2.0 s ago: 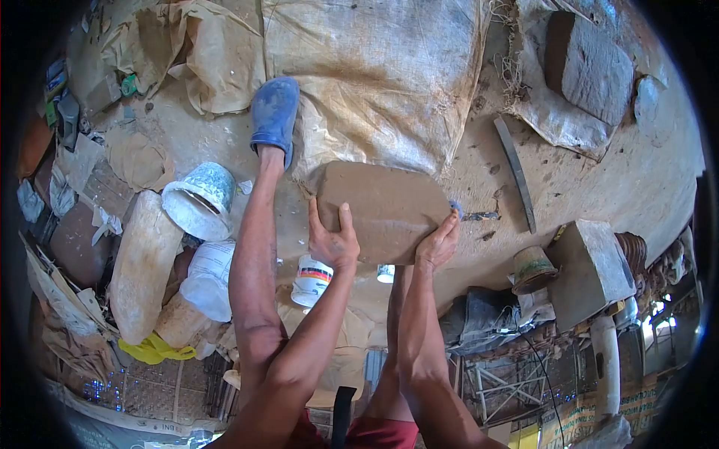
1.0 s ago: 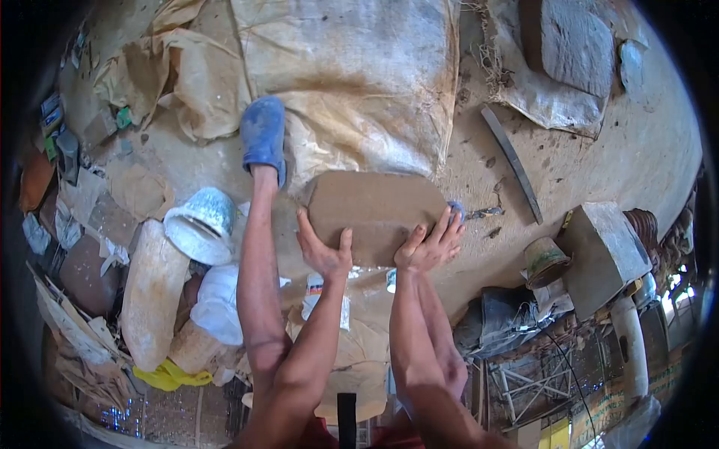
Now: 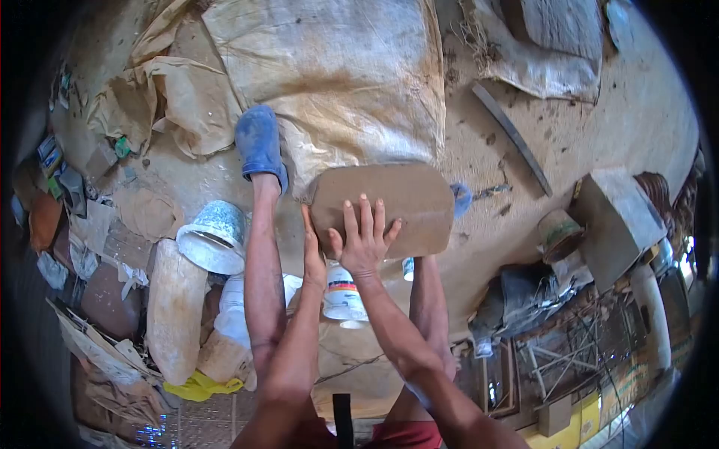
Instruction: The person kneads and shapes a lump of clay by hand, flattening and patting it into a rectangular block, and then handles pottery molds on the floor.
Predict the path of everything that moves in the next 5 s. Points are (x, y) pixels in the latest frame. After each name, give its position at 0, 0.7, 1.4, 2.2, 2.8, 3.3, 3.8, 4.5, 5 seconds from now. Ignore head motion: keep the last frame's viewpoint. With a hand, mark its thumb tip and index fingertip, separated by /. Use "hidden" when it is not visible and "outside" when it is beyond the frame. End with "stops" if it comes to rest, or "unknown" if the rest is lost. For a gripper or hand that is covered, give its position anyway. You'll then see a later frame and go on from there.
rectangular brown clay block: (382, 210) (378, 209) (423, 265) (580, 238) (620, 68) (579, 13) stops
left hand: (304, 229)/(303, 207) (298, 178)/(314, 184) (366, 259)/(380, 251) (585, 189)/(559, 168) (607, 16)/(572, 1) outside outside outside outside
right hand: (335, 233)/(352, 206) (465, 170)/(443, 167) (509, 242)/(484, 233) (662, 239)/(638, 216) unknown

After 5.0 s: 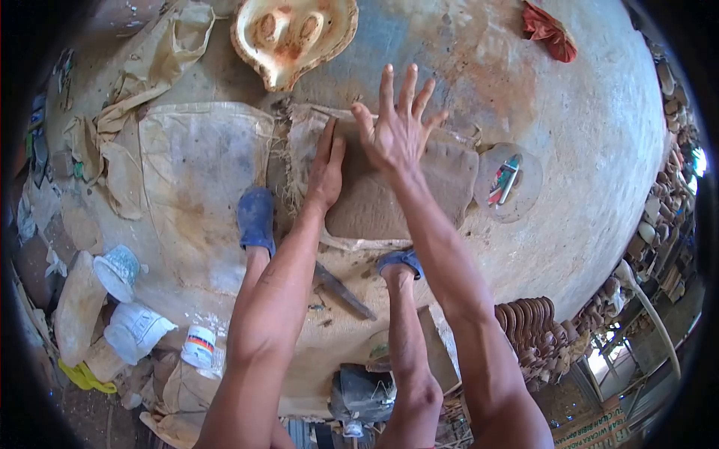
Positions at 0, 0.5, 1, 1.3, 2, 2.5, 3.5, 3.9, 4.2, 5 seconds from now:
left hand: (346, 141)/(334, 120) (334, 136)/(333, 120) (331, 134)/(332, 118) (330, 133)/(334, 118) (303, 134)/(309, 123) (303, 181)/(313, 175) (318, 182)/(319, 178) (317, 179)/(322, 173) (317, 184)/(322, 179) (101, 385)/(110, 386)
right hand: (346, 112)/(384, 69) (414, 150)/(457, 120) (456, 185)/(501, 176) (391, 191)/(438, 168) (393, 207)/(433, 169) (507, 206)/(488, 176) (474, 129)/(500, 106) (432, 123)/(475, 90) (372, 146)/(411, 104) outside

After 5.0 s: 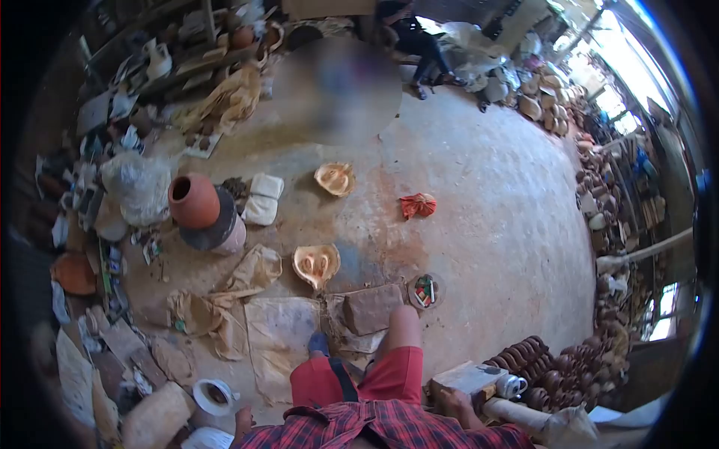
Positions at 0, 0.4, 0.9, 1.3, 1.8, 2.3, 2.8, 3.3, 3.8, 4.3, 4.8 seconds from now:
left hand: (251, 401)/(253, 407) (249, 316)/(244, 313) (338, 154)/(329, 158) (358, 110)/(350, 115) (307, 93)/(302, 100) (332, 92)/(330, 97) (299, 112)/(295, 117) (318, 82)/(316, 86) (309, 105)/(306, 109) (328, 99)/(326, 103) (296, 116)/(291, 121)
right hand: (439, 389)/(448, 386) (406, 379)/(407, 381) (438, 251)/(439, 256) (472, 172)/(476, 181) (388, 228)/(384, 242) (389, 195)/(394, 210) (440, 185)/(463, 200) unknown

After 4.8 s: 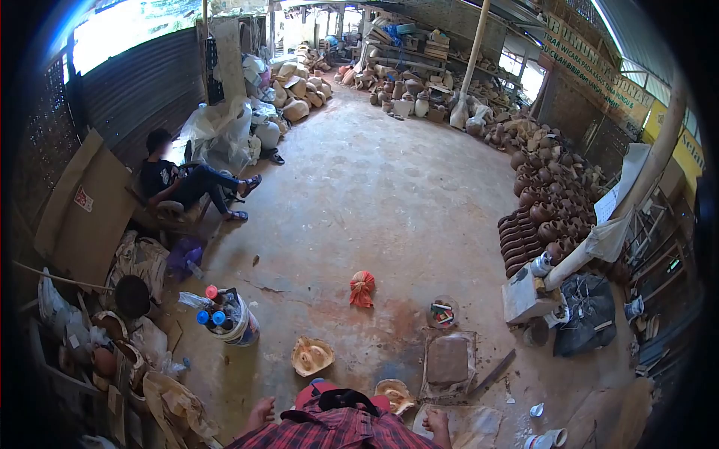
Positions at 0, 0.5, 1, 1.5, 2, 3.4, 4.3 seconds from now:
left hand: (273, 397)/(273, 400) (267, 360)/(266, 362) (270, 353)/(270, 354) (276, 365)/(274, 366) (282, 376)/(279, 378) (280, 371)/(277, 371) (302, 355)/(298, 352)
right hand: (426, 410)/(425, 413) (404, 414)/(405, 416) (390, 422)/(389, 425) (400, 420)/(397, 424) (418, 405)/(417, 409) (374, 404)/(378, 405) (395, 398)/(402, 403)

